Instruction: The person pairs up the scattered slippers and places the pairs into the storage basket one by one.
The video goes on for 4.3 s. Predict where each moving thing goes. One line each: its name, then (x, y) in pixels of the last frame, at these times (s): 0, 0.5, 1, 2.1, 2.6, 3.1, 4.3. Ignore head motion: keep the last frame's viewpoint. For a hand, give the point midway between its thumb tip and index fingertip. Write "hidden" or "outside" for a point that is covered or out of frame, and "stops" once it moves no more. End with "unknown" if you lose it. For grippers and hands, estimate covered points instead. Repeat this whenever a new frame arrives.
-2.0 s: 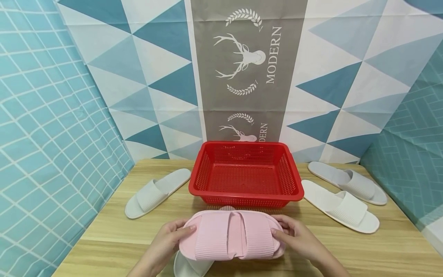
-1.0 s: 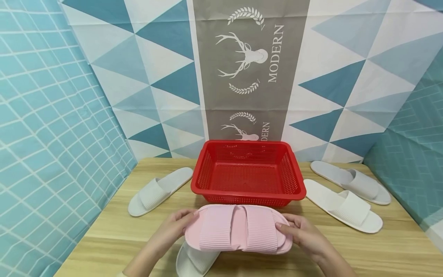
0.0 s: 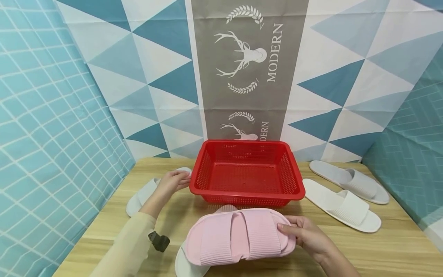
nested pair of pink slippers: (241, 235) (242, 231) (244, 220) (256, 172) (257, 158) (255, 152) (246, 150)
right hand: (272, 227) (275, 221) (276, 209) (288, 170) (287, 156) (283, 149) (266, 145)

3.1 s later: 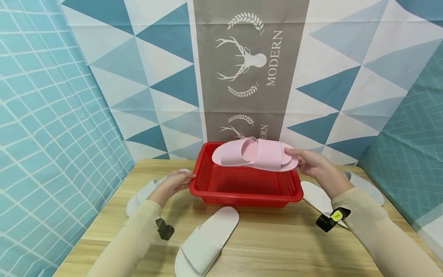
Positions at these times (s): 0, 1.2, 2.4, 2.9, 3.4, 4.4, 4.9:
nested pair of pink slippers: (255, 154) (246, 152) (240, 159) (238, 160) (238, 163) (241, 169) (242, 173)
right hand: (282, 151) (265, 148) (257, 151) (255, 152) (256, 152) (261, 155) (262, 152)

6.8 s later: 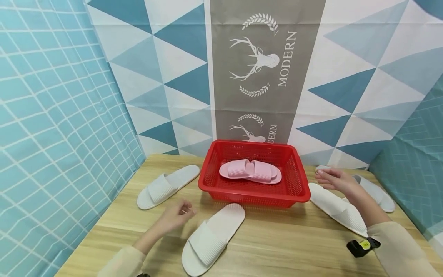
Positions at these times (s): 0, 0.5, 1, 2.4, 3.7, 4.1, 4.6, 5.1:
white ribbed slipper: (339, 209) (339, 209) (345, 212) (337, 216) (341, 225) (337, 227) (325, 229) (316, 229)
left hand: (189, 212) (198, 229) (204, 233) (203, 238) (200, 236) (197, 235) stops
right hand: (315, 173) (338, 186) (345, 199) (347, 218) (352, 229) (349, 232) (339, 237) (329, 238)

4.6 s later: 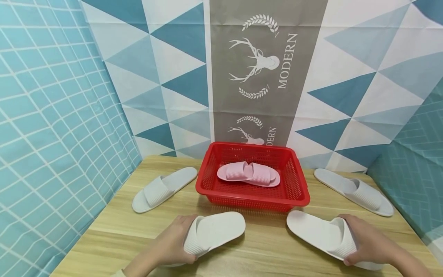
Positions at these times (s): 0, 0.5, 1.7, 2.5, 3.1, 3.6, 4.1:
white ribbed slipper: (208, 235) (208, 235) (212, 238) (212, 240) stops
white ribbed slipper: (332, 238) (322, 239) (304, 242) (297, 245) (295, 246) (292, 245) (288, 246)
left hand: (192, 240) (193, 239) (198, 242) (199, 242) (199, 244) stops
right hand: (339, 242) (329, 243) (310, 244) (301, 247) (297, 247) (293, 245) (291, 246)

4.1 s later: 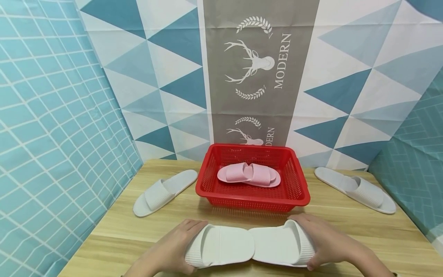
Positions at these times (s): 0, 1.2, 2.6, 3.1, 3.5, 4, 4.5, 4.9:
white ribbed slipper: (289, 245) (280, 246) (274, 247) (271, 248) (269, 247) (267, 247) stops
right hand: (292, 245) (282, 246) (275, 248) (272, 250) (272, 249) (268, 249) (265, 249) (264, 250)

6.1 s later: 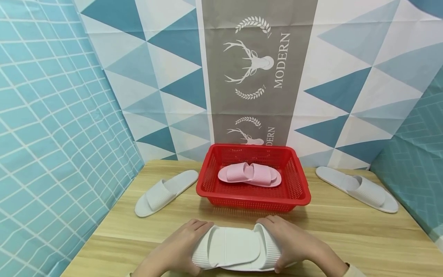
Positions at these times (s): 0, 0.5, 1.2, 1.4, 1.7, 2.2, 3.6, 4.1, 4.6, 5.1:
white ribbed slipper: (218, 246) (220, 248) (221, 248) (221, 248) (221, 249) (222, 249) (224, 247) (226, 246) stops
white ribbed slipper: (267, 248) (268, 249) (267, 248) (265, 248) (264, 249) (263, 248) (260, 247) (259, 246) stops
left hand: (204, 248) (208, 250) (209, 250) (209, 251) (208, 251) (210, 251) (213, 247) (216, 245) stops
right hand: (260, 252) (261, 252) (258, 252) (257, 251) (255, 251) (254, 252) (250, 250) (250, 248) stops

